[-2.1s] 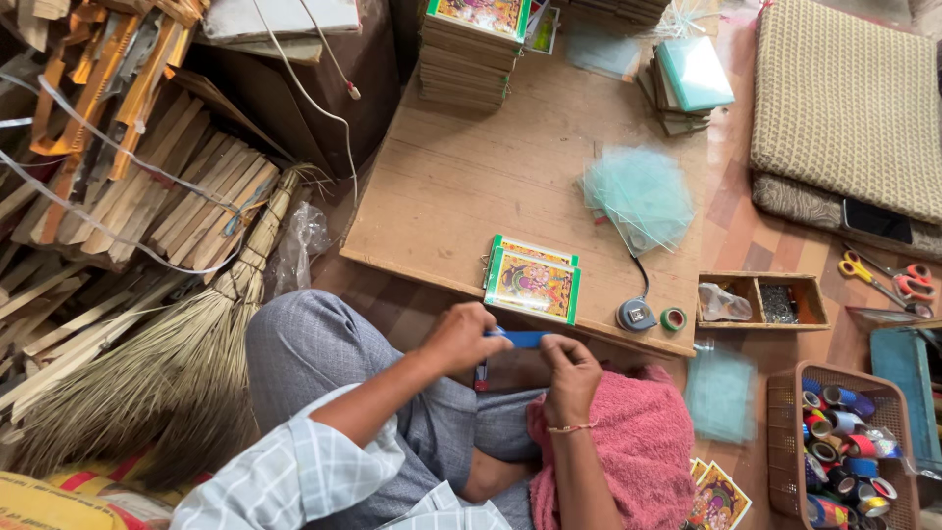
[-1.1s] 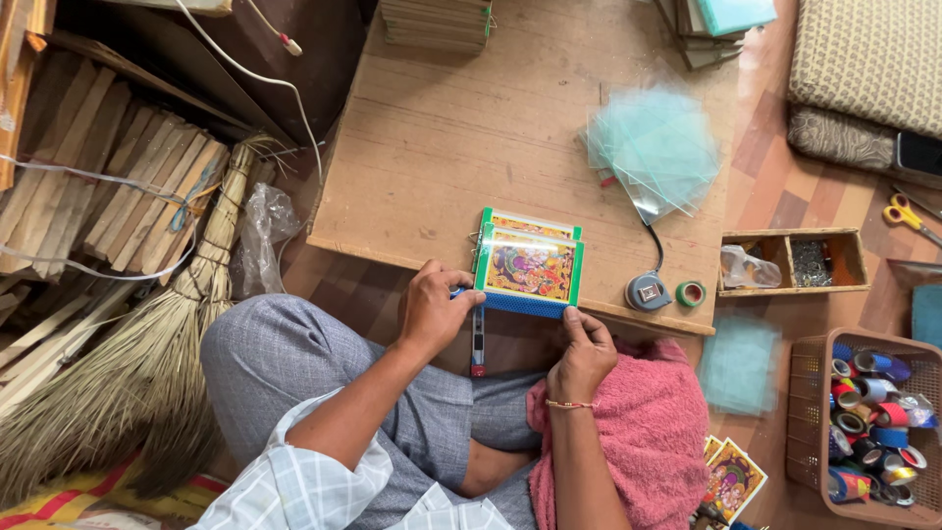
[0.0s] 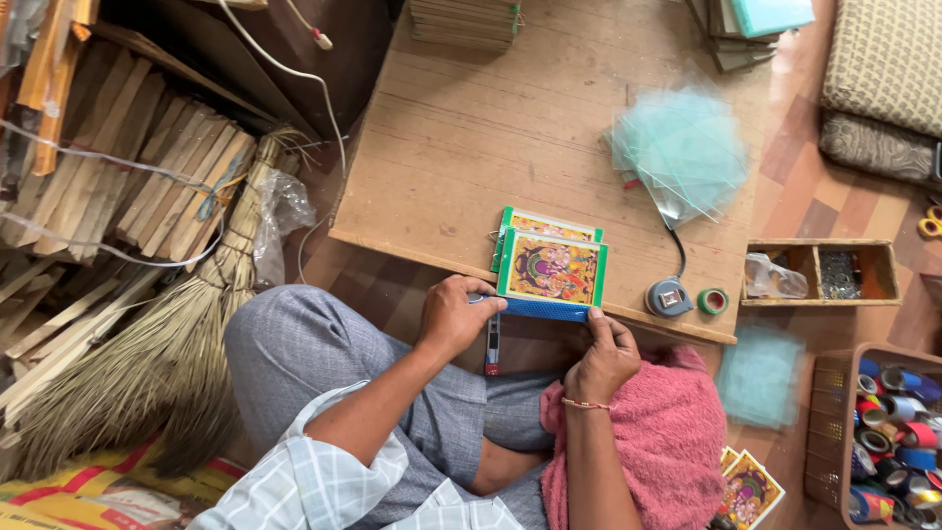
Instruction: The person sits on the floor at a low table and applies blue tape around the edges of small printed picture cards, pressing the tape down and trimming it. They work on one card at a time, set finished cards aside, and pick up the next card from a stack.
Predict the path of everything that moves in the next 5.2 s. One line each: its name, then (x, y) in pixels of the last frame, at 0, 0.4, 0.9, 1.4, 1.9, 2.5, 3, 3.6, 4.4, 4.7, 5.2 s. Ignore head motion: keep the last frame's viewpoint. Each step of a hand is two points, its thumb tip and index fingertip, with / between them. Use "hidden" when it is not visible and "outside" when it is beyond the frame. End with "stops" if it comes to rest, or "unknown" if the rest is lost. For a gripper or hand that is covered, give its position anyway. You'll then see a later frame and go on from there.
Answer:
picture card with green and blue taped edges: (552, 271) (552, 271) (553, 269) (553, 269) (552, 268) (549, 272) (551, 267) (570, 276) (556, 246) stops
roll of blue tape: (475, 297) hidden hidden hidden hidden hidden hidden hidden hidden hidden (623, 280)
left hand: (502, 304)/(490, 292) (503, 293)/(490, 289) (501, 290)/(492, 288) (502, 288)/(492, 285) (501, 287)/(488, 291) (512, 280)/(504, 287) (516, 280)/(505, 287) (540, 295)/(537, 308) (553, 214)/(549, 208) (548, 210)/(548, 207) (547, 202)/(543, 209)
right hand: (599, 310)/(600, 317) (599, 311)/(601, 316) (597, 309)/(600, 315) (596, 307)/(599, 312) (596, 303)/(597, 310) (514, 326)/(518, 288) (574, 325)/(586, 292) (558, 290)/(559, 298) (605, 255)/(609, 246) (608, 248)/(610, 250) (613, 240)/(613, 241)

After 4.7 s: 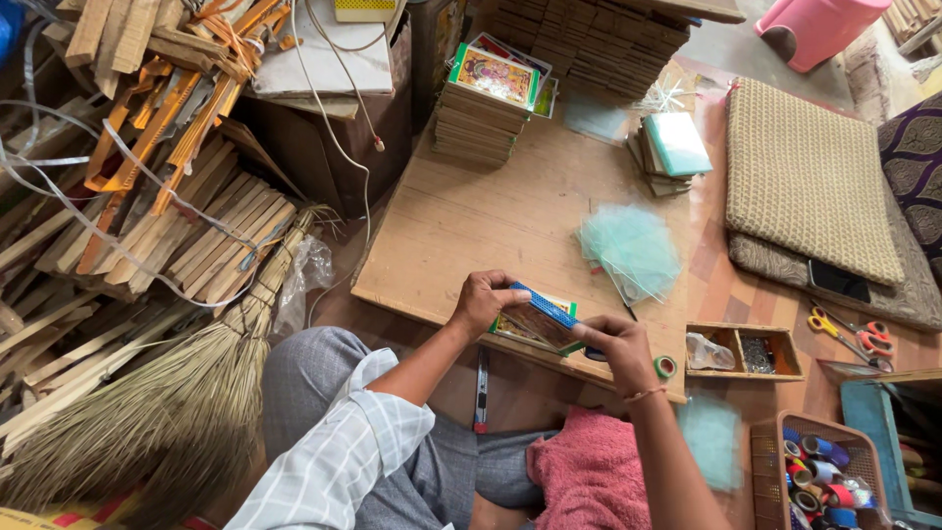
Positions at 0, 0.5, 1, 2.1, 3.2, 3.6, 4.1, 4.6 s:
roll of blue tape: hidden (589, 358) (598, 351) (564, 333) (595, 342) (566, 361) (529, 384) (526, 383)
left hand: (525, 294)/(526, 291) (525, 287)/(521, 292) (522, 284)/(514, 298) (548, 329)/(555, 324) (497, 290)/(509, 285) (525, 271)/(528, 248) (514, 422)/(519, 407) (530, 419)/(528, 393)
right hand: (576, 329)/(577, 331) (579, 324)/(579, 325) (539, 322)/(539, 301) (575, 324)/(575, 320) (584, 323)/(598, 310) (576, 328)/(577, 320) (552, 355)/(548, 351) (551, 356)/(550, 353)

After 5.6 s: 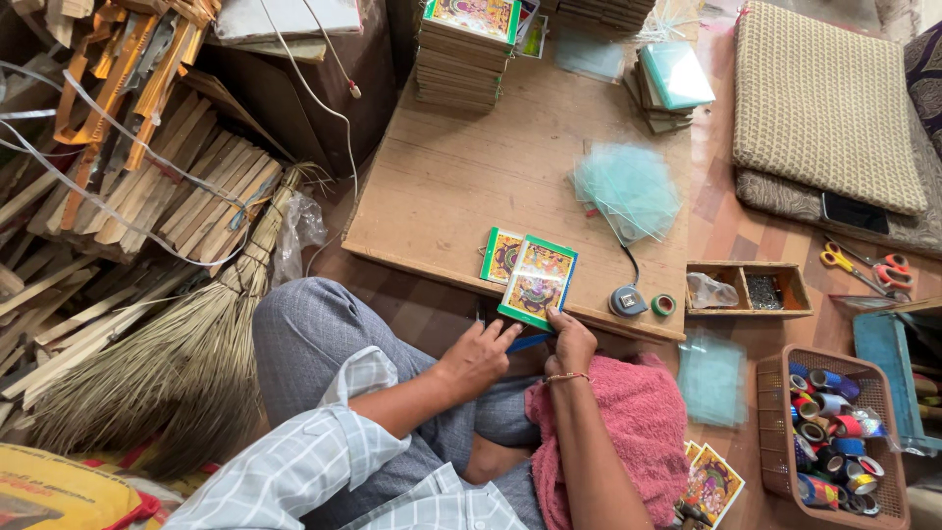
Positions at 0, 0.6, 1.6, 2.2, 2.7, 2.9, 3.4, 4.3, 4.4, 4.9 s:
picture card with green and blue taped edges: (537, 281) (539, 279) (542, 283) (541, 285) (539, 286) (539, 287) (548, 281) (560, 262) (560, 263) (546, 262)
roll of blue tape: hidden (485, 337) hidden hidden hidden hidden hidden hidden (592, 283) (588, 280)
left hand: (495, 363)/(494, 355) (497, 347)/(482, 343) (503, 316)/(495, 308) (505, 319)/(497, 315) (505, 318)/(500, 319) (506, 322)/(502, 324) (519, 321)/(515, 319) (569, 252)/(566, 246) (570, 252)/(566, 245) (558, 241)/(554, 236)
right hand: (551, 308)/(552, 305) (553, 306)/(554, 303) (553, 336)/(560, 325) (558, 333)/(561, 330) (566, 329)/(571, 320) (549, 323)/(565, 320) (533, 315)/(542, 313) (577, 272)/(580, 261) (572, 275)/(578, 264) (576, 247)/(579, 254)

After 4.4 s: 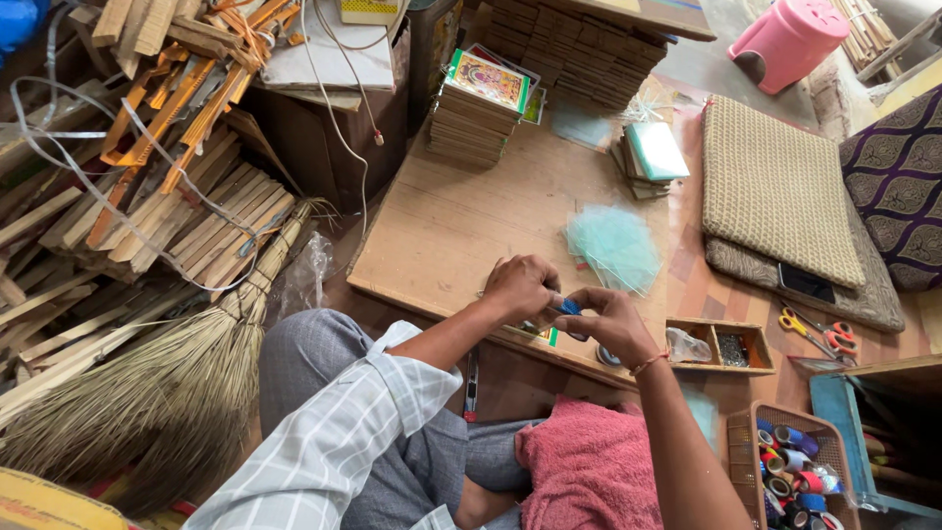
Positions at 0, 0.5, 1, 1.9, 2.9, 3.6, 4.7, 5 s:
utility knife with red end: (471, 386) (471, 386) (471, 386) (471, 386) (590, 365) (572, 349) (567, 344) (567, 337)
left hand: (558, 301)/(554, 294) (547, 290)/(542, 284) (530, 281)/(528, 283) (530, 278)/(528, 284) (533, 291)/(533, 298) stops
right hand: (559, 323)/(564, 313) (564, 297)/(565, 304) (565, 295)/(566, 301) (560, 339)/(565, 325) (601, 403)/(602, 382) (580, 386)/(591, 366) (571, 382)/(583, 360) (570, 369)/(581, 348)

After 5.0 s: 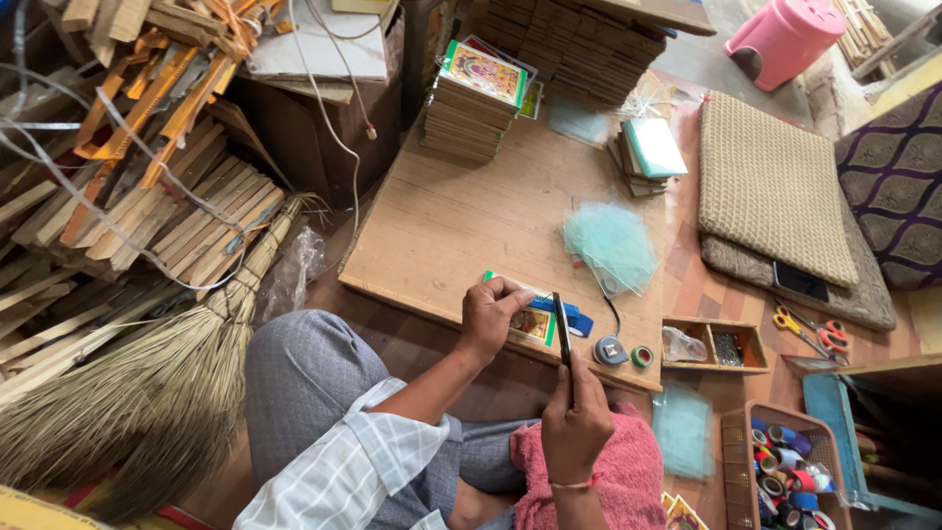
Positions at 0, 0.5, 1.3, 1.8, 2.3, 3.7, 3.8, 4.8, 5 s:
utility knife with red end: (564, 339) (554, 346) (552, 348) (556, 341) (484, 435) stops
left hand: (528, 292)/(525, 298) (531, 288)/(528, 297) (533, 289)/(530, 298) (531, 295)/(528, 303) (529, 282)/(525, 288) (534, 283)/(527, 261) (534, 300)/(536, 288) (531, 289)/(529, 284) (536, 297)/(549, 272)
right hand: (566, 369)/(577, 348) (555, 374)/(568, 359) (551, 378)/(565, 363) (555, 369)/(570, 359) (513, 387)/(521, 377) (556, 306)/(556, 294) (557, 307)/(556, 295) (502, 325)/(511, 325) (493, 341)/(513, 335)

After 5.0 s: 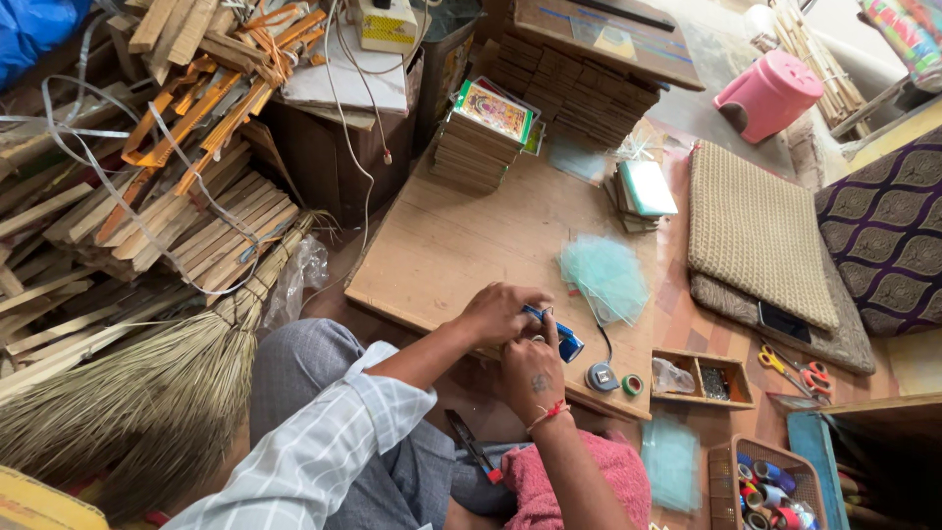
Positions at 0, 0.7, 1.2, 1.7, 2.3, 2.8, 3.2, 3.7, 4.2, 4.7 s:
picture card with green and blue taped edges: (537, 322) (533, 325) (533, 331) (536, 334) (523, 334) (503, 344) (503, 346) (505, 355) (509, 360) (509, 363)
roll of blue tape: (568, 346) (566, 345) hidden hidden (538, 390) (505, 399) (470, 386) hidden hidden hidden
left hand: (532, 323)/(545, 299) (525, 320)/(549, 308) (522, 320)/(544, 289) (531, 325)/(546, 319) (529, 430)/(526, 402) (505, 419)/(501, 409) (477, 398)/(465, 387) (456, 367)/(441, 347) (462, 376)/(459, 362) (463, 373)/(457, 366)
right hand: (489, 364)/(508, 359) (483, 369)/(496, 359) (547, 332)/(547, 319) (554, 338)/(554, 327) (559, 361)/(558, 364) (530, 376)/(527, 374) (527, 377)/(525, 376) (548, 388)/(537, 385) (535, 406)/(542, 393) (538, 405)/(544, 395)

